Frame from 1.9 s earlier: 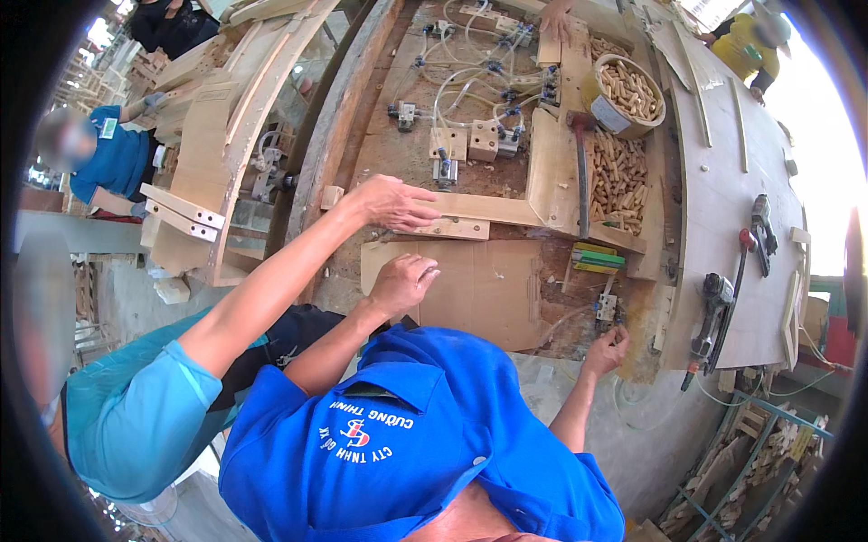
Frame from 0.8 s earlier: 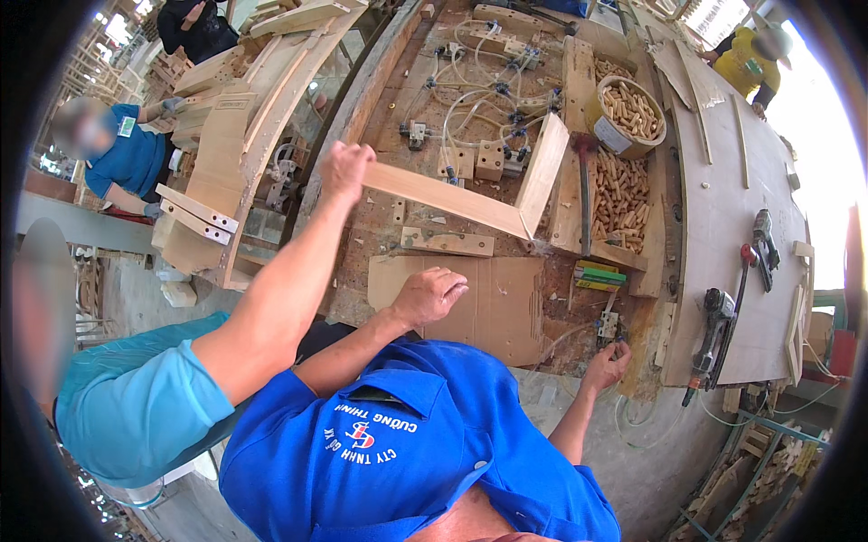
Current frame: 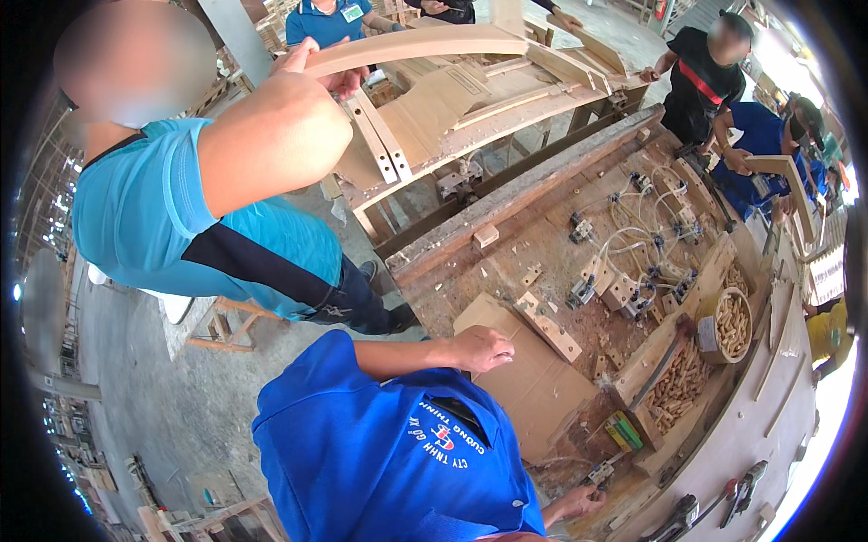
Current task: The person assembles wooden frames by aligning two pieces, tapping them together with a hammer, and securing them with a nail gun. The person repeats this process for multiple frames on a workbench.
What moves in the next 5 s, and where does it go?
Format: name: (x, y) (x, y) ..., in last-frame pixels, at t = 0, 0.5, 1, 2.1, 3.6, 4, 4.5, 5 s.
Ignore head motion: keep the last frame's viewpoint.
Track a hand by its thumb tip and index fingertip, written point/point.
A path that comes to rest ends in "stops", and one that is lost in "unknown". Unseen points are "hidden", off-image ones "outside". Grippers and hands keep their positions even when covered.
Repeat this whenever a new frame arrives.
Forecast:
long mitred wooden rail: (384, 135) (384, 135) (384, 135) (391, 134) (488, 335) stops
short mitred wooden piece: (373, 144) (373, 144) (373, 144) (385, 145) (495, 360) stops
small wooden dowel: hidden hidden hidden hidden hidden hidden (625, 385) (561, 387)
left hand: (511, 362)/(511, 357) (499, 343)/(498, 338) (491, 288)/(489, 282) (392, 156)/(404, 141) (507, 378)/(526, 363) stops
right hand: (600, 486)/(607, 491) (602, 480)/(605, 487) (605, 472)/(612, 480) (608, 439)/(620, 447) (658, 411)/(665, 409) (674, 378)/(680, 374) (610, 394)/(610, 392) (551, 392)/(553, 392)

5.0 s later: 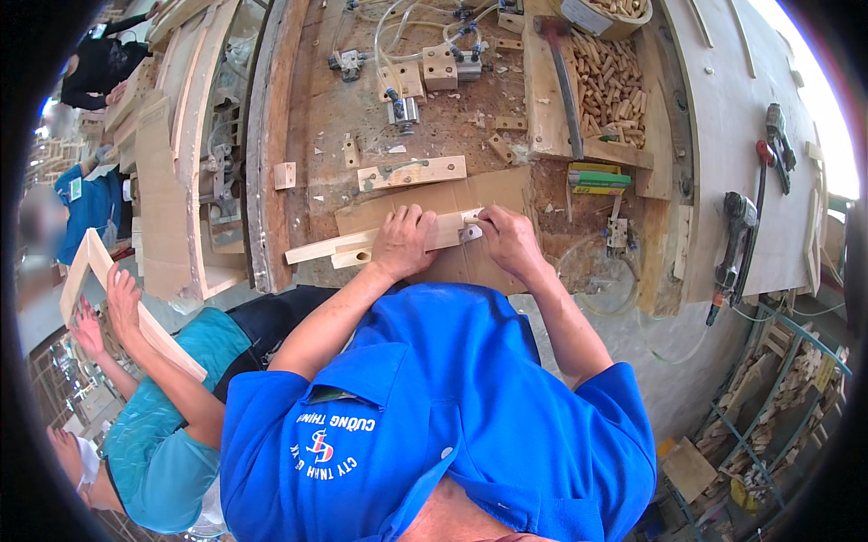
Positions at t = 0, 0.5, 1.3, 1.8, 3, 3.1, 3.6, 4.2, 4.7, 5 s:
red-headed hammer: (563, 77) (563, 77) (563, 77) (563, 77) (563, 77) (561, 71) (578, 181) (511, 242) (540, 235) (505, 241)
small wooden dowel: hidden hidden (588, 108) (486, 217) stops
right hand: (481, 221)/(483, 218) (472, 217)/(477, 218) (590, 111)/(596, 106) (488, 217)/(490, 210) (557, 89)/(572, 81) (556, 82)/(574, 75) (576, 178)/(562, 168) (511, 253)/(524, 233) (531, 247)/(546, 225) (503, 254)/(513, 231)

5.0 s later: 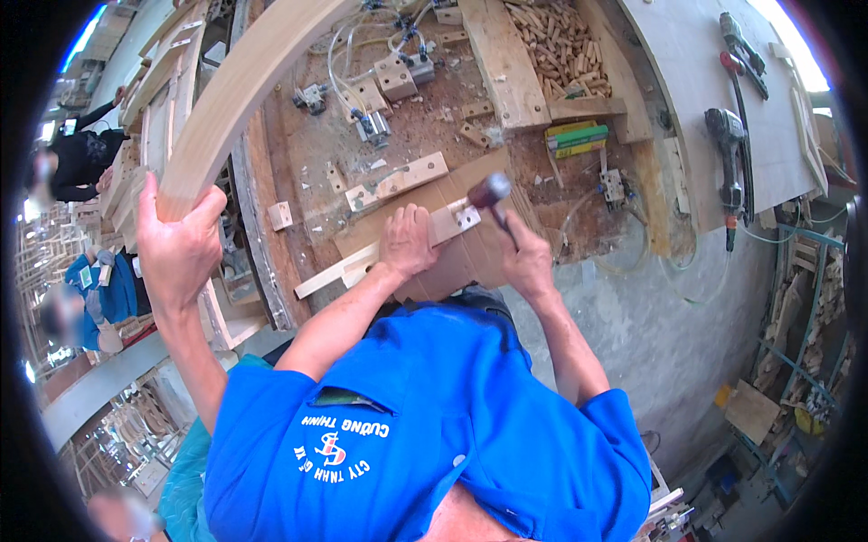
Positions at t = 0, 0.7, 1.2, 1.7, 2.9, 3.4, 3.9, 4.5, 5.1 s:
long mitred wooden rail: (377, 251) (378, 247) (377, 249) (369, 246) (373, 244) (371, 251) (399, 155) (382, 166) (379, 146)
short mitred wooden piece: (411, 245) (410, 242) (411, 246) (411, 238) (415, 241) (413, 242) (427, 125) (492, 99) (499, 99)
red-headed hammer: (502, 221) (496, 225) (527, 178) (527, 80) (521, 63) stops
assembled L-shaped wooden frame: (251, 70) (251, 70) (251, 70) (251, 70) hidden outside stops
small wooden dowel: (463, 200) (463, 200) (463, 200) hidden hidden hidden hidden (349, 77) (409, 71)
small wooden dowel: (474, 200) (474, 200) (474, 200) hidden hidden hidden hidden (377, 95) (431, 100)
left hand: (446, 239)/(423, 219) (445, 239)/(425, 220) (446, 243)/(425, 221) (449, 239)/(421, 216) (452, 243)/(420, 218) (447, 247)/(416, 225) (441, 159)/(401, 132) (400, 145)/(364, 92) (395, 163)/(353, 83)
right hand: (504, 234)/(507, 211) (505, 232)/(511, 210) (521, 180)/(525, 168) (523, 74)/(536, 67) outside outside (444, 216)/(447, 151) (479, 152)/(508, 72) (509, 154)/(521, 77)

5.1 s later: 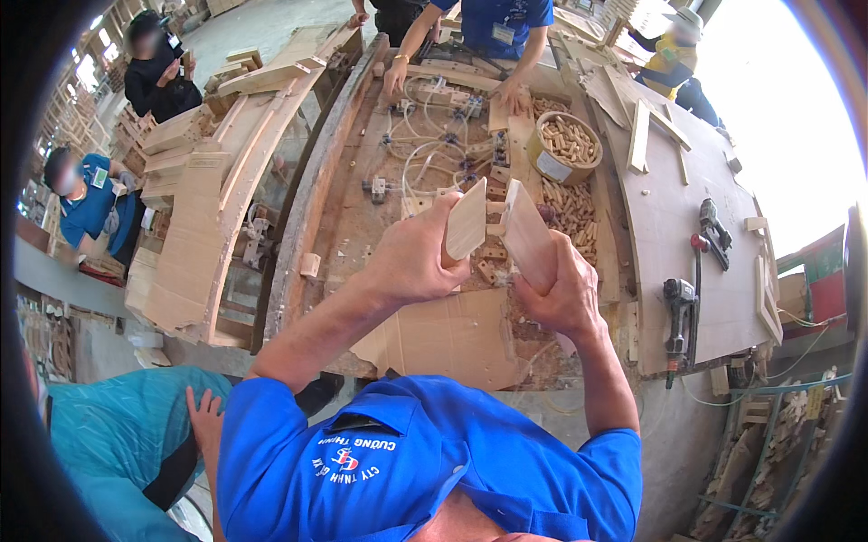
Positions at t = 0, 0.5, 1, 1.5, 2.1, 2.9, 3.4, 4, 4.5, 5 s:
long mitred wooden rail: (454, 244) (407, 292) (430, 308) (437, 319) (436, 312) (410, 267) (415, 267) (420, 269) (421, 263) (417, 270)
short mitred wooden piece: (530, 244) (518, 262) (530, 254) (529, 272) (513, 241) (498, 203) (498, 216) stops
small wooden dowel: (494, 207) (486, 233) (498, 251) (512, 270) (503, 246) hidden hidden hidden hidden hidden
small wooden dowel: (494, 230) (484, 255) (508, 266) (513, 292) (506, 270) hidden hidden hidden hidden hidden
left hand: (460, 259)/(457, 198) (456, 279)/(453, 218) (491, 297)/(480, 232) (495, 319)/(498, 278) (488, 297)/(499, 246) (426, 282)/(427, 251) (431, 285)/(430, 251) (356, 275)/(373, 252) (358, 271)/(374, 247) (360, 278)/(378, 258)
right hand: (525, 279)/(547, 234) (526, 303)/(542, 267) (524, 284)/(537, 236) (529, 304)/(540, 261) (527, 274)/(529, 229) (546, 275)/(559, 248) (520, 282)/(528, 264) (513, 246)/(525, 229) (514, 242)/(534, 221) (502, 241)/(522, 213)

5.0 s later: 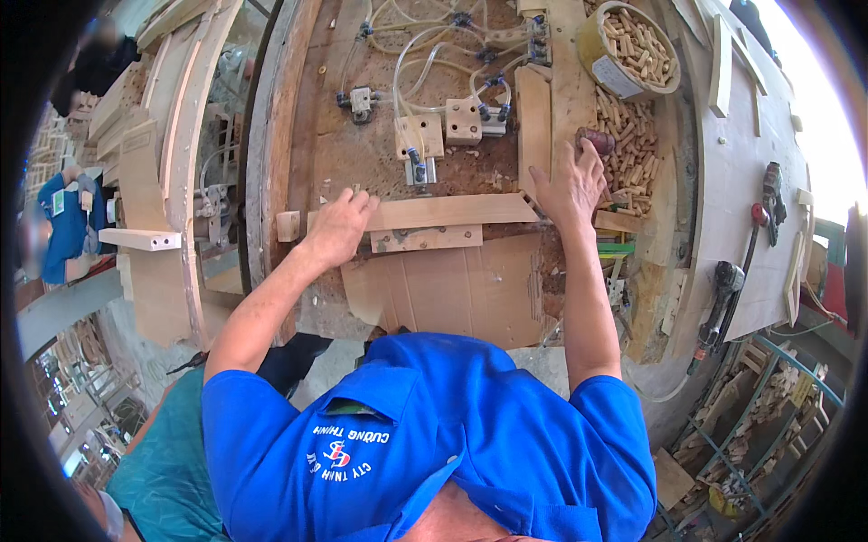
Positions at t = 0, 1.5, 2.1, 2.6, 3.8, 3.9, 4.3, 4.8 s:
left hand: (351, 231)/(371, 201) (358, 90)/(353, 95) (362, 110)/(358, 110) stops
right hand: (536, 171)/(566, 136) (525, 165)/(590, 128) (597, 204)/(640, 186) (622, 310)/(621, 309) (625, 303)/(624, 304) stops

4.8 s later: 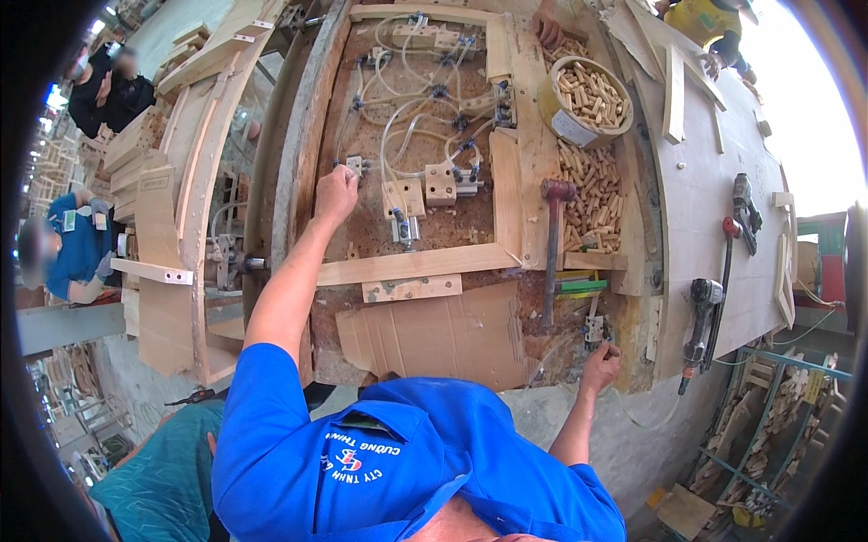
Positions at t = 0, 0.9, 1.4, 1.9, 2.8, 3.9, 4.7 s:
left hand: (357, 174)/(352, 174) (357, 167)/(350, 171) (360, 194)/(351, 190) (338, 286)/(350, 259) (358, 174)/(354, 176) (357, 174)/(353, 173) (360, 268)/(354, 258)
right hand: (607, 338)/(606, 343) (608, 353)/(606, 353) (608, 351)/(606, 353) (609, 349)/(608, 351) (609, 352)/(607, 354) (611, 347)/(606, 350) (551, 252)/(566, 246)

